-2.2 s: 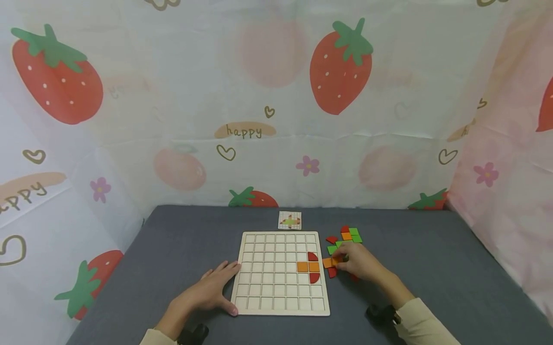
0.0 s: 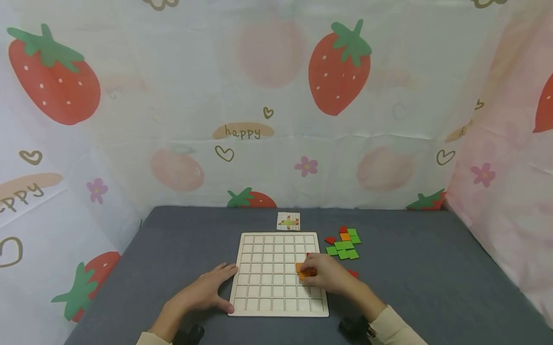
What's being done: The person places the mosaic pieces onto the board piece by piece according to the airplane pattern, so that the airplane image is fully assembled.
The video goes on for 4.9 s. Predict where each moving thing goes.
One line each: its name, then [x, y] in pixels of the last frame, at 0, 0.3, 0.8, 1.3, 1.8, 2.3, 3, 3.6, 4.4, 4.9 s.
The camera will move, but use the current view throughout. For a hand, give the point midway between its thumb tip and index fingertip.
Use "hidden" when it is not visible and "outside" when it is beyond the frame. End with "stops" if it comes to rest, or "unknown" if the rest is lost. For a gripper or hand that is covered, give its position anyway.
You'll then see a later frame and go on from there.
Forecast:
right hand: [296, 271] [294, 272] [293, 272] [294, 272] [296, 267] [313, 254] [331, 249] [339, 249] stops

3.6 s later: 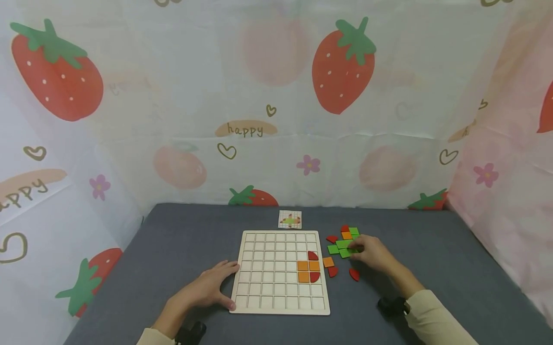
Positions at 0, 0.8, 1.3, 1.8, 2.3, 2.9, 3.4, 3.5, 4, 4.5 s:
green square tile: [353, 251] [354, 253] [354, 253] [351, 254] [344, 255] [332, 256] [322, 256] [319, 256] [309, 258] [300, 260]
right hand: [340, 248] [342, 251] [343, 251] [340, 251] [334, 251] [323, 250] [313, 250] [311, 250] [301, 252] [291, 253]

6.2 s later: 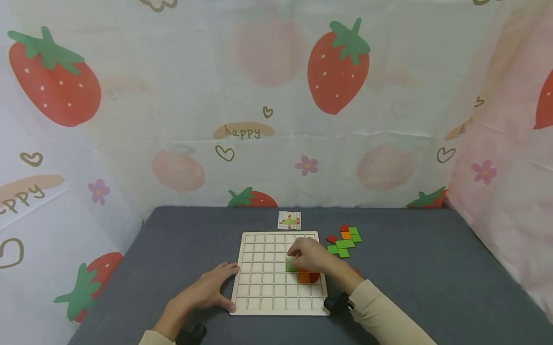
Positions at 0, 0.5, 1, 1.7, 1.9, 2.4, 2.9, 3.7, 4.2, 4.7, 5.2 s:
green square tile: [356, 238] [356, 238] [356, 238] [356, 238] [356, 238] [356, 238] [356, 238] [358, 241] [354, 242] [350, 246] [341, 252]
right hand: [285, 254] [302, 241] [318, 234] [338, 229] [341, 230] [344, 235] [345, 237] [347, 238] [344, 238] [341, 242] [332, 248]

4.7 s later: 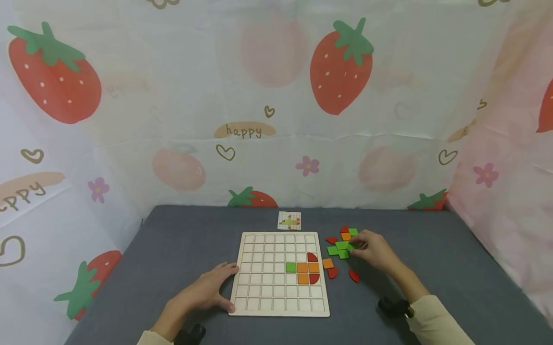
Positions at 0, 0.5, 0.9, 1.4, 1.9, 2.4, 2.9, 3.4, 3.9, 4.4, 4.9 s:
green square tile: [351, 247] [341, 254] [329, 257] [316, 260] [305, 264] [296, 269] [292, 273] [290, 277] stops
right hand: [341, 243] [332, 249] [320, 252] [308, 255] [297, 259] [290, 263] [286, 267] stops

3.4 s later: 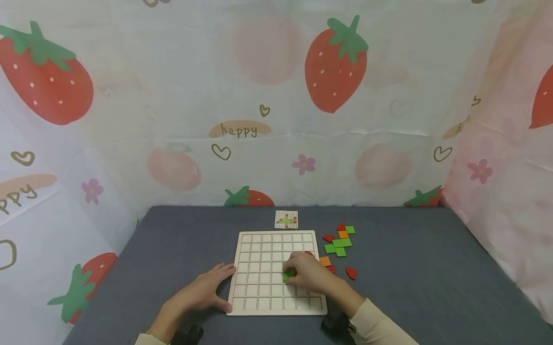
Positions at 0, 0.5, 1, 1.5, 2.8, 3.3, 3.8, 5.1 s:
right hand: [281, 270] [282, 271] [282, 271] [282, 267] [315, 238] [328, 236] [334, 238] [337, 242]

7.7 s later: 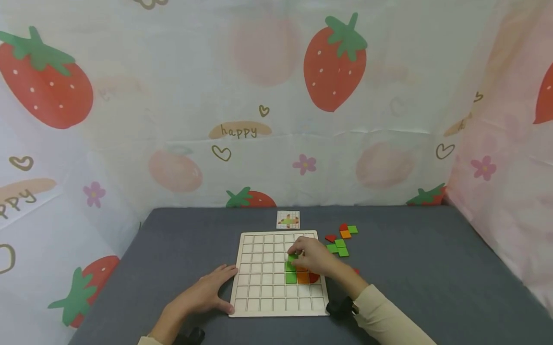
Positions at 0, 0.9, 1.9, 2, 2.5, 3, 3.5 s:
green square tile: [292, 259] [278, 266] stops
right hand: [285, 253] [272, 261] [279, 256] [282, 254] [300, 246] [316, 243] [325, 245]

